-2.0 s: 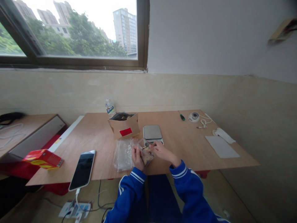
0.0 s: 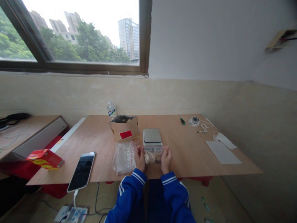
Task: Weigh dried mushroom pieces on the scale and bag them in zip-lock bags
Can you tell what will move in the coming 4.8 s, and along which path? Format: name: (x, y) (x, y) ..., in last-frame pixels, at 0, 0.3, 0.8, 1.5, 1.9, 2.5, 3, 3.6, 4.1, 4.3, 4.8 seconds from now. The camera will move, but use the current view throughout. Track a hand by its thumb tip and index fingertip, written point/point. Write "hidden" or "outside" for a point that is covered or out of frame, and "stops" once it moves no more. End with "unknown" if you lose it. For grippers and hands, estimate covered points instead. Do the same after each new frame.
right hand: (168, 147)/(161, 150) (167, 146)/(162, 147) (167, 148)/(164, 148) (167, 148)/(166, 146) (168, 148)/(167, 147) (168, 149)/(167, 149) (165, 149)/(164, 147) (166, 149)/(164, 147) (165, 149)/(165, 148) (166, 148)/(166, 147) (164, 149)/(163, 148)

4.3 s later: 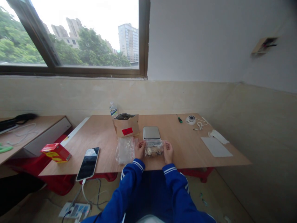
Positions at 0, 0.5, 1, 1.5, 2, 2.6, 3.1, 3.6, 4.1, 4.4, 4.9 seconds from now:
left hand: (146, 142)/(145, 142) (147, 143)/(146, 143) (148, 144)/(147, 143) (149, 144)/(148, 142) (150, 145)/(149, 143) (150, 145)/(149, 145) stops
right hand: (164, 143)/(164, 142) (162, 143)/(161, 143) (162, 143)/(162, 142) (161, 144)/(161, 143) (160, 144)/(159, 144) (160, 144)/(160, 144) (158, 146)/(157, 144) (157, 145)/(158, 146) (155, 143)/(156, 138) (150, 145)/(150, 145) (151, 144)/(151, 147)

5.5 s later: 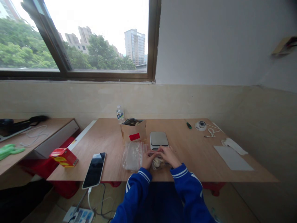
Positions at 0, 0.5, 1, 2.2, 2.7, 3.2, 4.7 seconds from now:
clear zip-lock bag with dried mushrooms: (159, 161) (159, 161) (160, 160) (160, 161) (160, 160) (160, 159) (181, 139)
left hand: (158, 154)/(158, 153) (156, 152)/(156, 154) (156, 152)/(156, 152) (155, 152)/(155, 152) (154, 150)/(155, 152) (152, 149)/(155, 152) (160, 150)/(162, 155)
right hand: (156, 151)/(157, 153) (157, 154)/(158, 155) (158, 153)/(158, 153) (160, 154)/(159, 155) (162, 154)/(160, 156) (165, 153)/(162, 156) (185, 142)/(187, 140)

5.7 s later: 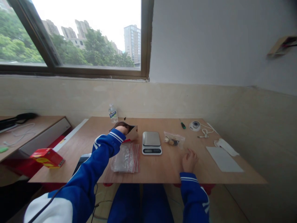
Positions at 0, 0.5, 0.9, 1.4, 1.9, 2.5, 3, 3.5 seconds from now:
brown paper pouch with red label: (129, 133) (129, 135) (128, 137) (129, 138) (125, 133) (125, 127) stops
brown and cream dried mushroom caps: hidden hidden hidden hidden (123, 122) (122, 118) (148, 134) (151, 137)

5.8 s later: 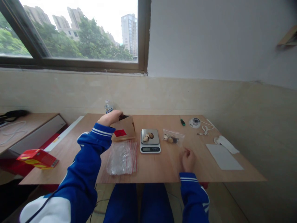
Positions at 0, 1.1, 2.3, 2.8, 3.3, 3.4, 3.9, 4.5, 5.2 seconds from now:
pale and dark stemmed dried mushroom pieces: hidden hidden hidden hidden (122, 119) (123, 117) (125, 114) (157, 145) (150, 141)
right hand: (186, 152)/(185, 149) (186, 152)/(184, 149) (186, 153)/(183, 150) (186, 153)/(183, 150) (186, 153)/(183, 150) (185, 153)/(183, 150) (185, 153)/(183, 150) (156, 155)/(155, 148) (162, 145)/(159, 142)

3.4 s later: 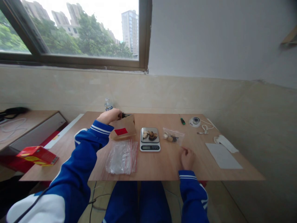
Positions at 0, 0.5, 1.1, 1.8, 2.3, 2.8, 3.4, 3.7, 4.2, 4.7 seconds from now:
pale and dark stemmed dried mushroom pieces: (123, 115) (125, 112) (157, 143) (149, 139) (148, 136) stops
left hand: (119, 119)/(120, 120) (119, 116)/(121, 116) (153, 145)/(153, 144) (146, 141)/(146, 141) (144, 140)/(145, 137) (127, 151)/(129, 150) (127, 151)/(129, 151) (127, 152)/(130, 150) (125, 150)/(128, 149) (122, 158)/(126, 157)
right hand: (185, 151)/(182, 149) (185, 151)/(182, 148) (155, 154)/(155, 146) (161, 143)/(159, 141) (162, 145)/(158, 137) (174, 154)/(172, 150) (173, 154)/(170, 152) (172, 154)/(169, 152) (165, 143)/(163, 140) (149, 126)/(150, 127)

